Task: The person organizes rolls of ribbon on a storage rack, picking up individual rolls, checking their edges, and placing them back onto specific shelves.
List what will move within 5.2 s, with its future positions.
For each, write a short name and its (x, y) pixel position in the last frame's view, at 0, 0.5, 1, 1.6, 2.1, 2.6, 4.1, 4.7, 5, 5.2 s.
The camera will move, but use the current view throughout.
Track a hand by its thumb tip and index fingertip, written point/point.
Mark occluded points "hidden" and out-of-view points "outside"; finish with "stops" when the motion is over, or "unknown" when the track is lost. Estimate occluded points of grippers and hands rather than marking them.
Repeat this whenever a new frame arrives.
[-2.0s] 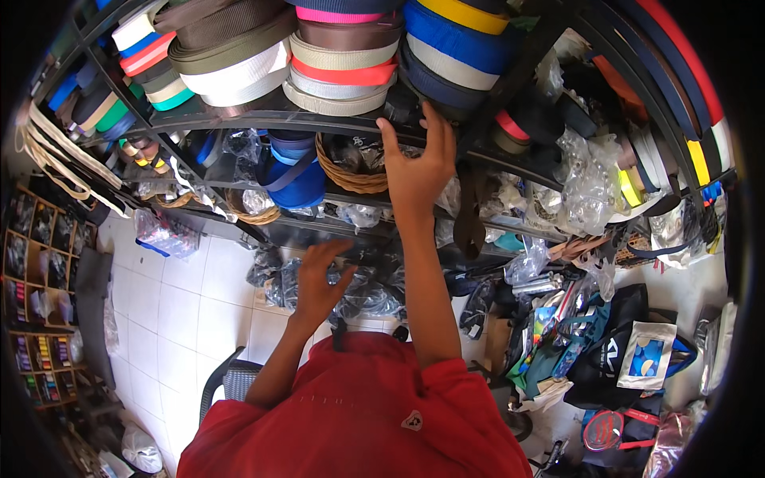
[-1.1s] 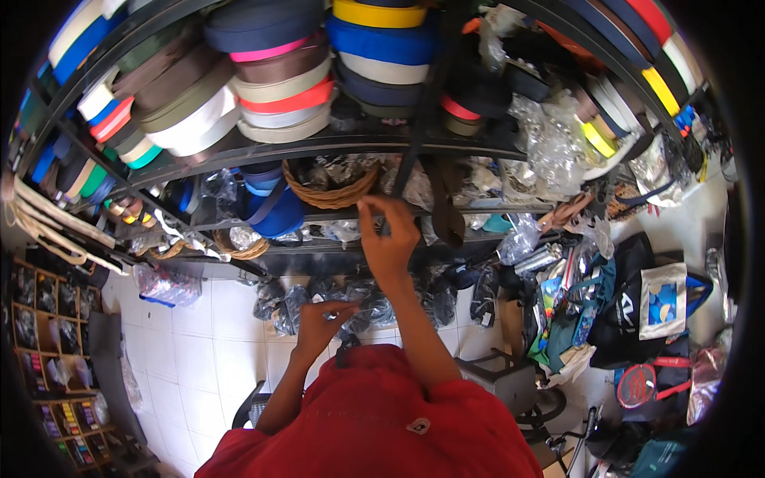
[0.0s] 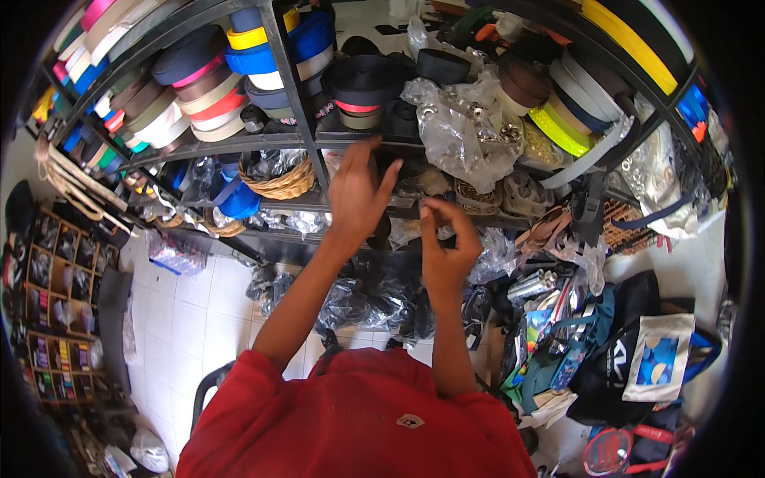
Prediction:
small black ribbon roll: (403, 117) (402, 117) (380, 183) (301, 255) (303, 239) (295, 279) (296, 300) (286, 307) (281, 311) (280, 315)
left hand: (394, 165)/(376, 138) (410, 125)/(391, 102) (391, 193)/(369, 173) (331, 289)/(280, 244) (267, 316)/(251, 295) (228, 307)/(210, 290) (299, 325)/(293, 280) (292, 324)/(291, 291) (288, 330)/(287, 293) (290, 335)/(287, 294)
right hand: (426, 212)/(430, 202) (436, 222)/(437, 212) (414, 203)/(427, 176) (308, 260)/(314, 215) (316, 241)/(327, 204) (319, 288)/(314, 249) (299, 325)/(299, 291) (299, 325)/(282, 289) (306, 326)/(284, 297) (312, 315)/(282, 300)

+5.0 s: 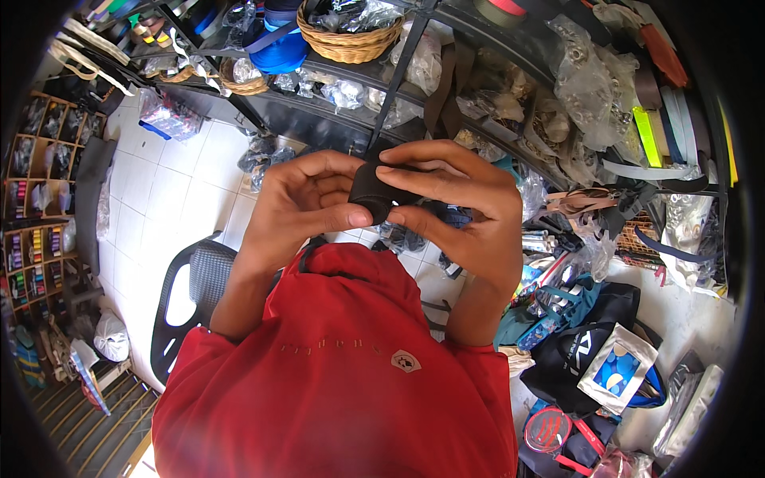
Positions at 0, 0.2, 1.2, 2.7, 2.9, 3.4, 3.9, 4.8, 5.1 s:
small black ribbon roll: (378, 191) (379, 196) (375, 157) (361, 182) (348, 139) (341, 145) (340, 145) (338, 151) (338, 182)
left hand: (364, 218)/(369, 168) (366, 226)/(373, 169) (362, 164)/(390, 150) (347, 180)/(364, 156) (326, 141)/(359, 127) (313, 144)/(344, 122) (324, 154)/(338, 127) (338, 164)/(339, 122) (334, 193)/(344, 153)
right hand: (393, 218)/(385, 171) (409, 205)/(389, 175) (386, 177)/(397, 151) (371, 197)/(371, 159) (365, 161)/(371, 133) (361, 173)/(367, 155) (362, 165)/(368, 159) (359, 163)/(347, 132) (362, 192)/(335, 162)

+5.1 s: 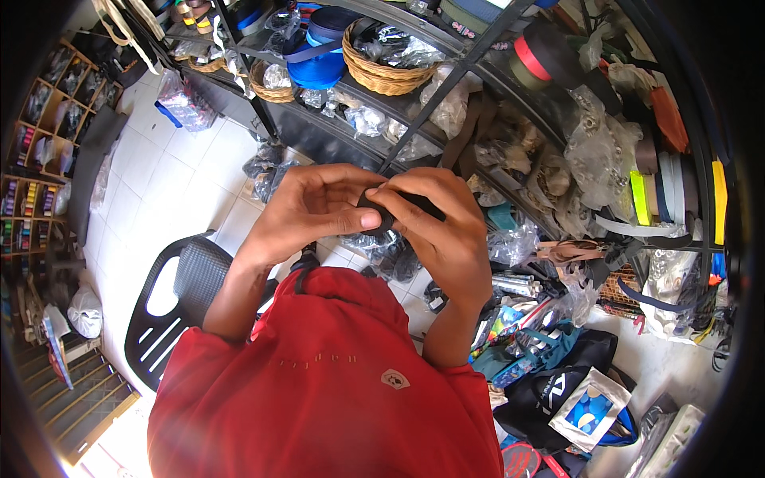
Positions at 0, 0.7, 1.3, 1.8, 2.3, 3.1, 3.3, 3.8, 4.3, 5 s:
small black ribbon roll: (378, 209) (325, 204) (374, 280) (424, 265) (364, 212) (302, 137) (306, 138) (329, 149) (339, 175) (335, 170)
left hand: (375, 218)/(384, 183) (303, 201)/(323, 181) (332, 286)/(356, 242) (404, 263)/(411, 237) (360, 213)/(375, 194) (291, 127)/(313, 126) (295, 130)/(315, 126) (323, 149)/(338, 140) (328, 172)/(342, 151) (312, 168)/(335, 147)
right hand: (394, 221)/(382, 192) (343, 217)/(344, 198) (376, 285)/(388, 262) (428, 275)/(454, 258) (379, 221)/(384, 201) (313, 159)/(314, 151) (313, 158)/(313, 148) (321, 161)/(342, 133) (342, 199)/(339, 154) (335, 185)/(343, 149)

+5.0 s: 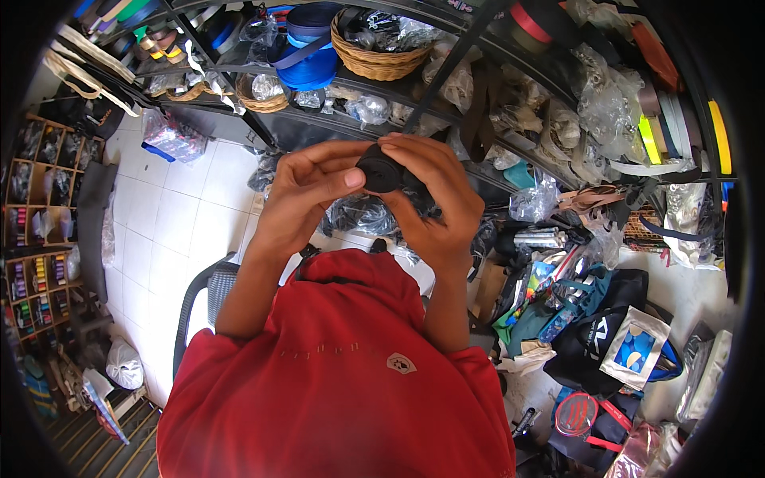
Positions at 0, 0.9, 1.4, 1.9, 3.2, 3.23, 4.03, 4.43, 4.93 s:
small black ribbon roll: (380, 171) (369, 174) (395, 157) (428, 154) outside outside stops
left hand: (356, 174)/(370, 146) (343, 176)/(361, 153) (378, 200)/(376, 137) (418, 185)/(421, 129) (422, 5)/outside (420, 3)/outside outside outside (450, 57)/(457, 46)
right hand: (383, 186)/(390, 149) (372, 197)/(379, 154) (380, 181)/(408, 144) (407, 176)/(435, 144) outside outside outside outside (473, 55)/(479, 52)

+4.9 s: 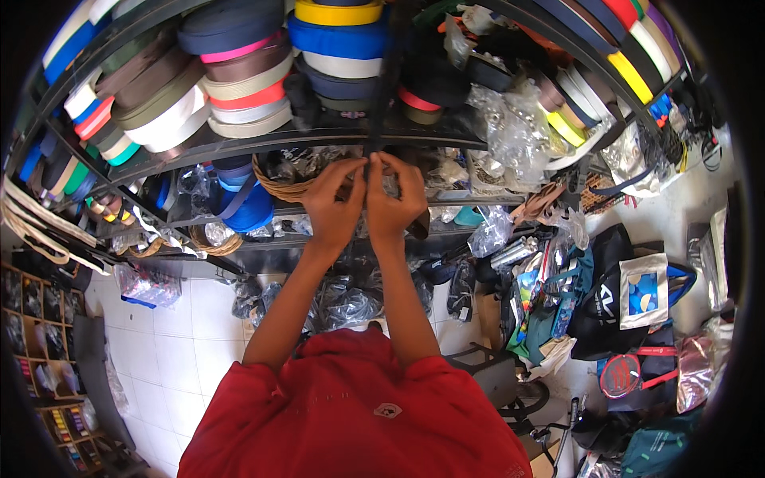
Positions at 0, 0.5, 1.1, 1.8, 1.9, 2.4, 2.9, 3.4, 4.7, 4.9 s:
medium black ribbon roll: (488, 74) (488, 74) (488, 74) (488, 74) (488, 74) (479, 73) (440, 58) (432, 60) (507, 89) (514, 106)
large black ribbon roll: (434, 80) (434, 80) (434, 80) (434, 80) (434, 80) (434, 80) (434, 80) (427, 79) (496, 101) (504, 116)
left hand: (360, 171)/(362, 159) (406, 196)/(409, 185) (387, 214)/(387, 205) (388, 220)/(388, 211) (395, 227)/(395, 218) (420, 243)/(421, 234) (415, 239)/(416, 230) (411, 228)/(411, 218) (439, 119)/(438, 121) (458, 123)/(476, 117)
right hand: (378, 159)/(383, 155) (432, 152)/(439, 139) (414, 122)/(440, 111) (494, 112)/(497, 99) (517, 82)/(521, 72) (466, 77)/(489, 65) (431, 75)/(444, 37) (427, 101)/(432, 37) (485, 117)/(512, 66) (487, 143)/(532, 72)

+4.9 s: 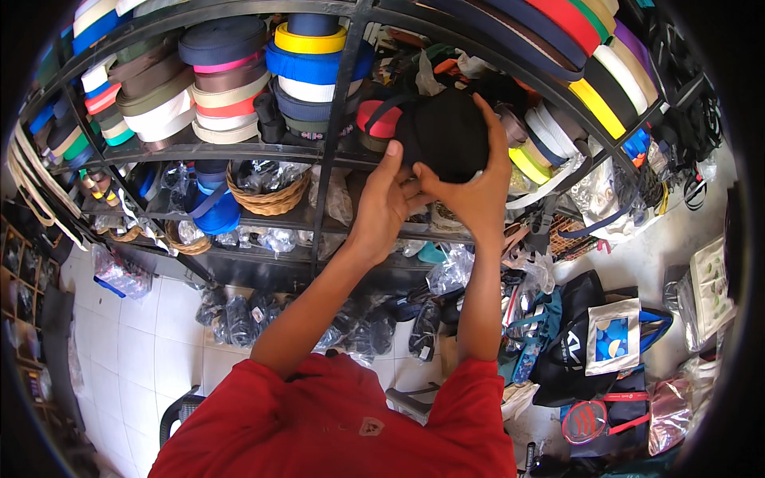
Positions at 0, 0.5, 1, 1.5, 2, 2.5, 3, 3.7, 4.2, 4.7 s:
medium black ribbon roll: (452, 131) (389, 233) (321, 249) (318, 259) (320, 258) (328, 254) (330, 236) (332, 228) (406, 113) (386, 109)
large black ribbon roll: (435, 139) (381, 227) (322, 256) (318, 266) (322, 265) (329, 261) (331, 244) (333, 237) stops
red ribbon roll: (378, 118) (378, 118) (378, 118) (376, 118) (375, 119) (386, 113) (384, 121) (358, 127) stops
left hand: (392, 145)/(421, 144) (387, 260)/(370, 221) (314, 257)/(316, 245) (309, 265)/(315, 254) (313, 263)/(317, 254) (322, 258)/(325, 249) (321, 242)/(325, 232) (304, 223)/(326, 216) (317, 233)/(330, 227) (308, 238)/(320, 229)
right hand: (423, 167)/(474, 99) (369, 271)/(420, 201) (367, 158)/(413, 124) (361, 136)/(395, 107) (364, 135)/(389, 107) (371, 118)/(403, 103) (368, 125)/(410, 102) (322, 269)/(331, 181) (376, 136)/(412, 93) (383, 110)/(426, 77)

